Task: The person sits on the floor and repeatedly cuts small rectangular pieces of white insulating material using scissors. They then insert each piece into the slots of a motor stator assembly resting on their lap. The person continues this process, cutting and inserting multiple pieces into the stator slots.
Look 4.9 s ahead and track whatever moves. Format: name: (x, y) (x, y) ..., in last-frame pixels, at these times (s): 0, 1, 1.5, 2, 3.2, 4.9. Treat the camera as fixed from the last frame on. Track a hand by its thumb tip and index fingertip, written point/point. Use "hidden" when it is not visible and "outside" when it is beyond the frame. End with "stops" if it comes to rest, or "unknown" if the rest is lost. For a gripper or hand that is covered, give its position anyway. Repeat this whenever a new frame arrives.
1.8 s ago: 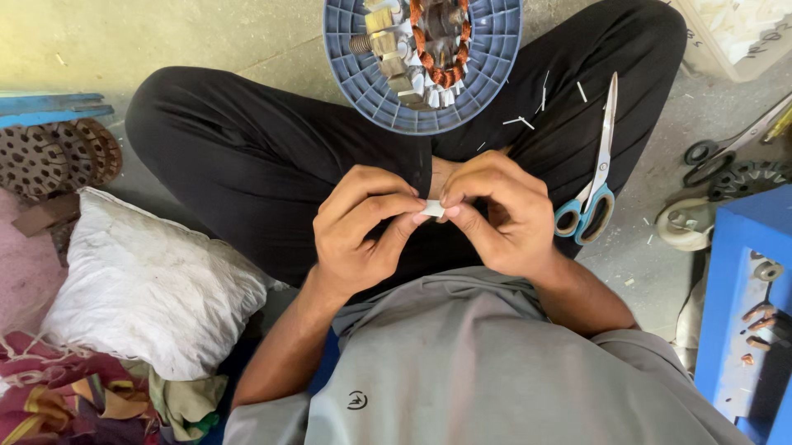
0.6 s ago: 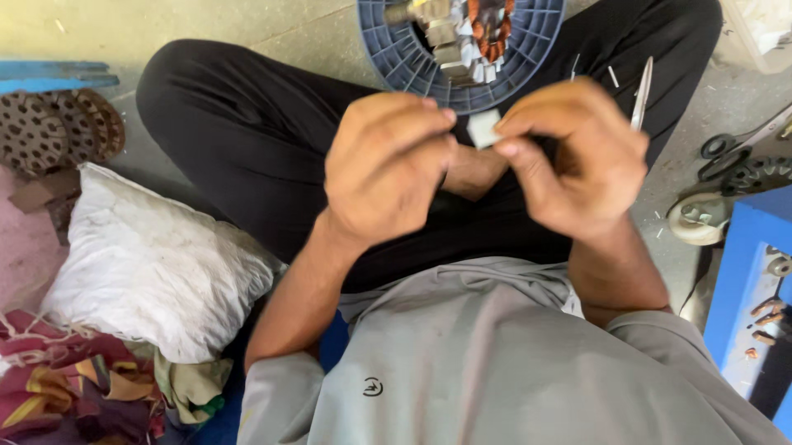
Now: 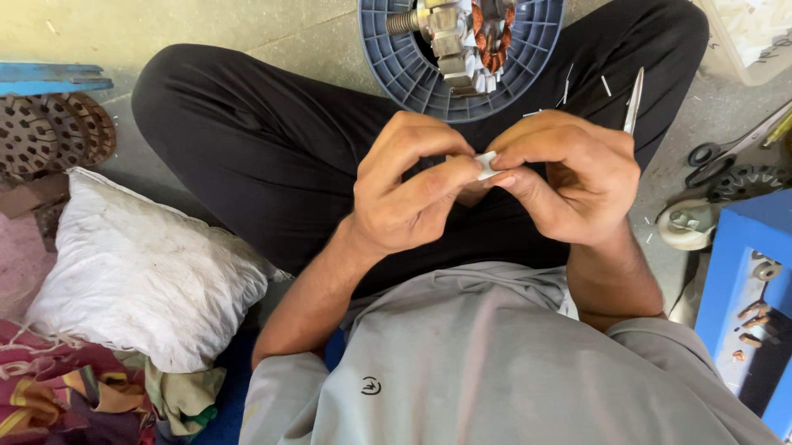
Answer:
small white insulation piece: (486, 166) (485, 40) (472, 41) (474, 31) (471, 25) (478, 29)
left hand: (480, 173)/(477, 161) (498, 114)/outside (484, 110)/outside (431, 53)/outside (433, 52)/outside (431, 47)/(416, 7)
right hand: (491, 168)/(505, 153) (523, 58)/(523, 32) (515, 54)/(511, 29) (506, 64)/(496, 39) (530, 25)/outside (513, 25)/(504, 4)

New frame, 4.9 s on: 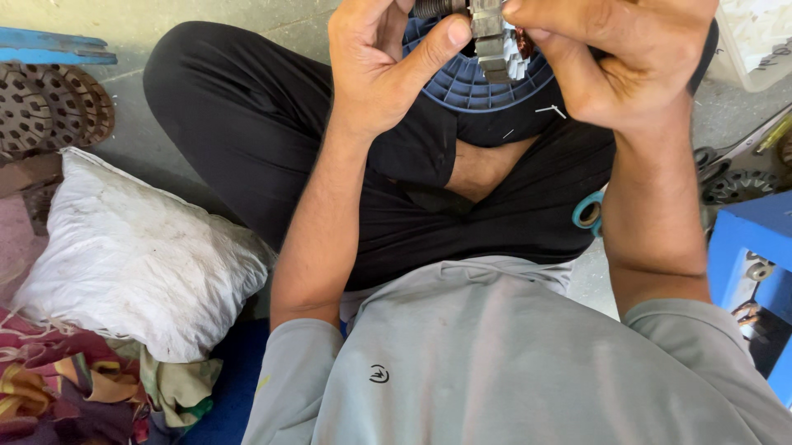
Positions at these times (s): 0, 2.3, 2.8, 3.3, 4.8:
scissors with teal handles: (592, 208) (592, 208) (663, 176) (670, 193) (586, 221)
motor stator with copper windings: (495, 17) (525, 66) stops
small white insulation piece: hidden hidden (569, 159) (588, 173) (589, 147)
left hand: (464, 37)/outside (588, 196)/(605, 153) (572, 170)/(573, 149) (596, 173)/(610, 159) (589, 151)/(587, 138)

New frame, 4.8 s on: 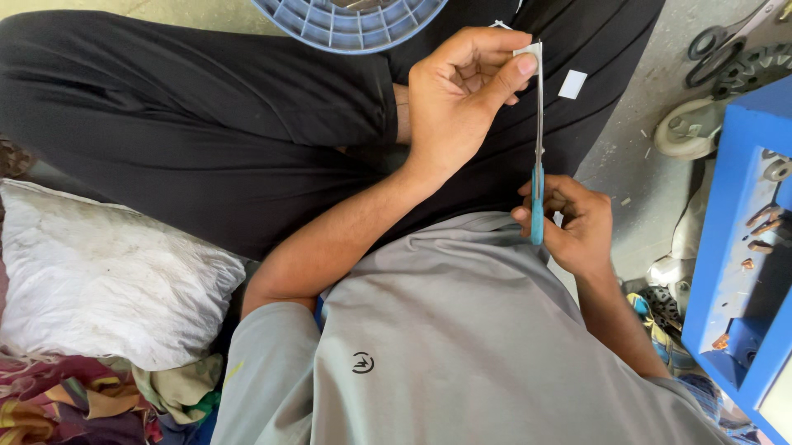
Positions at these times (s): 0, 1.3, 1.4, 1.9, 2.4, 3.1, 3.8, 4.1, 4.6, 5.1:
scissors with teal handles: (538, 155) (540, 147) (541, 152) (558, 153) (536, 157) (538, 161) (498, 172) stops
small white insulation piece: (527, 57) (494, 67) (498, 69) (511, 60) (498, 60) (495, 68) (545, 110) (541, 103) (524, 95) (422, 94)
left hand: (527, 63)/(524, 46) (515, 71)/(529, 58) (513, 76)/(527, 58) (512, 68)/(508, 50) (505, 63)/(500, 37) (504, 70)/(500, 51) (531, 106)/(551, 88) (509, 114)/(539, 86) (503, 109)/(502, 87) (401, 110)/(389, 114)
right hand: (514, 209)/(523, 190) (531, 209)/(548, 192) (533, 209)/(539, 193) (524, 224)/(530, 187) (513, 216)/(524, 193) (518, 218)/(530, 199) (542, 158)/(553, 147) (555, 100)/(565, 98) (540, 91)/(549, 84) (444, 87)/(451, 65)

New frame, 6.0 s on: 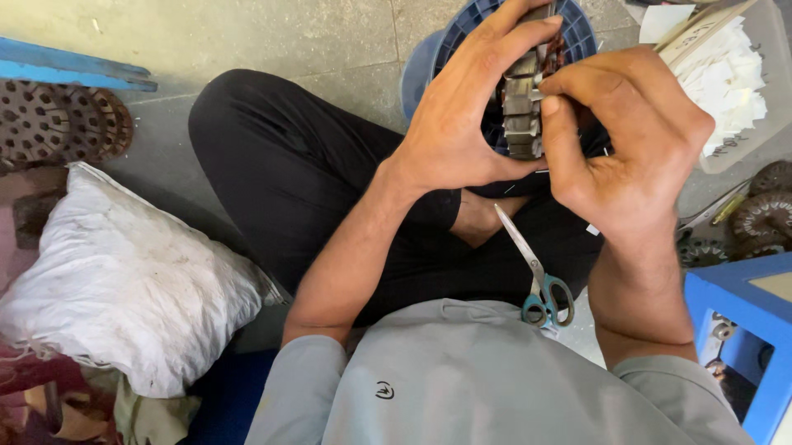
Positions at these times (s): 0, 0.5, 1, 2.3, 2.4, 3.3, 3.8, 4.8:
scissors with teal handles: (536, 269) (536, 269) (536, 269) (536, 269) (536, 269) (543, 280) (561, 287) (559, 275)
motor stator with copper windings: (527, 87) (527, 85) (521, 90) (552, 126) stops
small white insulation piece: (593, 230) (593, 230) (593, 230) (605, 234) (610, 240) (586, 221) (584, 214) (578, 199)
left hand: (552, 149)/(541, 35) (543, 150)/(534, 42) (530, 153)/(515, 45) (589, 278)/(607, 254) (598, 289)/(621, 254) (583, 233)/(590, 210) (573, 203)/(566, 204) (568, 207)/(570, 189)
right hand: (570, 103)/(564, 91) (564, 113)/(557, 92) (559, 101)/(566, 92) (607, 229)/(621, 215) (602, 247)/(610, 232) (546, 322)/(565, 305) (565, 333)/(570, 310) (542, 319)/(543, 302)

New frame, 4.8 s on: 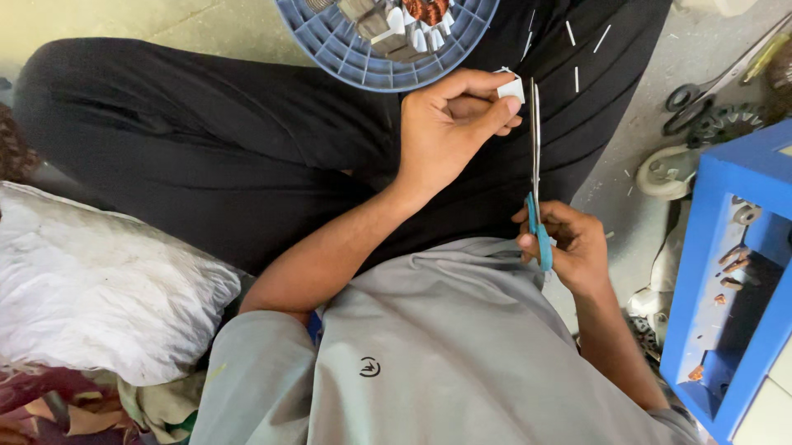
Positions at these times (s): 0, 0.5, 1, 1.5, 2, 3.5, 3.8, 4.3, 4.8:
scissors with teal handles: (535, 183) (524, 183) (561, 169) (549, 175) (531, 183) (598, 154) (567, 148) stops
small white insulation piece: (510, 90) (505, 98) (497, 95) (516, 98) (498, 91) (494, 97) (533, 115) (549, 147) (536, 152)
left hand: (511, 102)/(511, 77) (508, 105)/(508, 84) (505, 98)/(513, 78) (510, 102)/(512, 87) (505, 100)/(504, 77) (506, 105)/(504, 86) (524, 129)/(538, 100) (536, 150)/(538, 135) (529, 166)/(520, 157)
right hand: (518, 239)/(520, 219) (508, 236)/(513, 218) (532, 226)/(535, 212) (525, 231)/(529, 215) (512, 236)/(520, 219) (553, 194)/(590, 191) (558, 191)/(579, 181) (555, 145)/(560, 146) (541, 144)/(554, 142)

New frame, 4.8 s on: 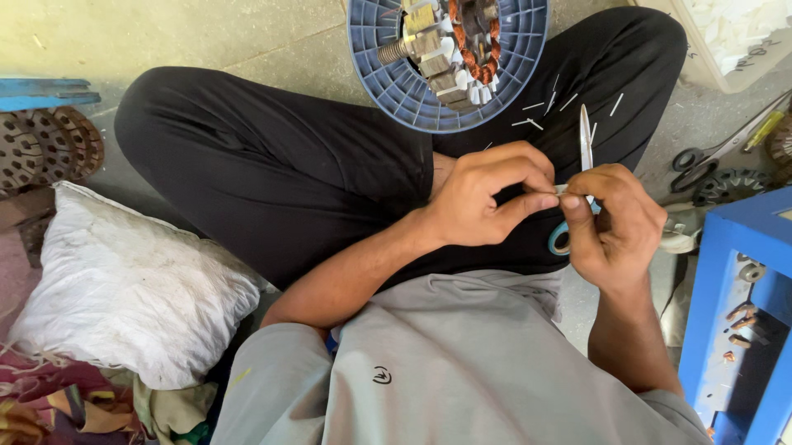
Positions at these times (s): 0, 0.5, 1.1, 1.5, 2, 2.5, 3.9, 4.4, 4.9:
motor stator with copper windings: (450, 47) (450, 47) (445, 33) (442, 40) (433, 34) (435, 32) (459, 24) stops
small white insulation piece: (561, 190) (545, 95) (449, 42) (450, 53) (447, 42) (446, 40) hidden hidden hidden
left hand: (554, 202)/(547, 193) (503, 145)/(450, 27) (491, 90)/outside (489, 116)/outside (404, 54)/outside (404, 57)/(383, 4) (404, 287)/(402, 293) (674, 335)/(694, 292) (640, 199)/(652, 134)
right hand: (563, 186)/(575, 185) (559, 87)/(574, 79) (479, 40)/(477, 23) (474, 45)/(469, 30) (474, 66)/(465, 50) (476, 39)/(466, 20) (740, 35)/(750, 20) outside/(730, 2) unknown

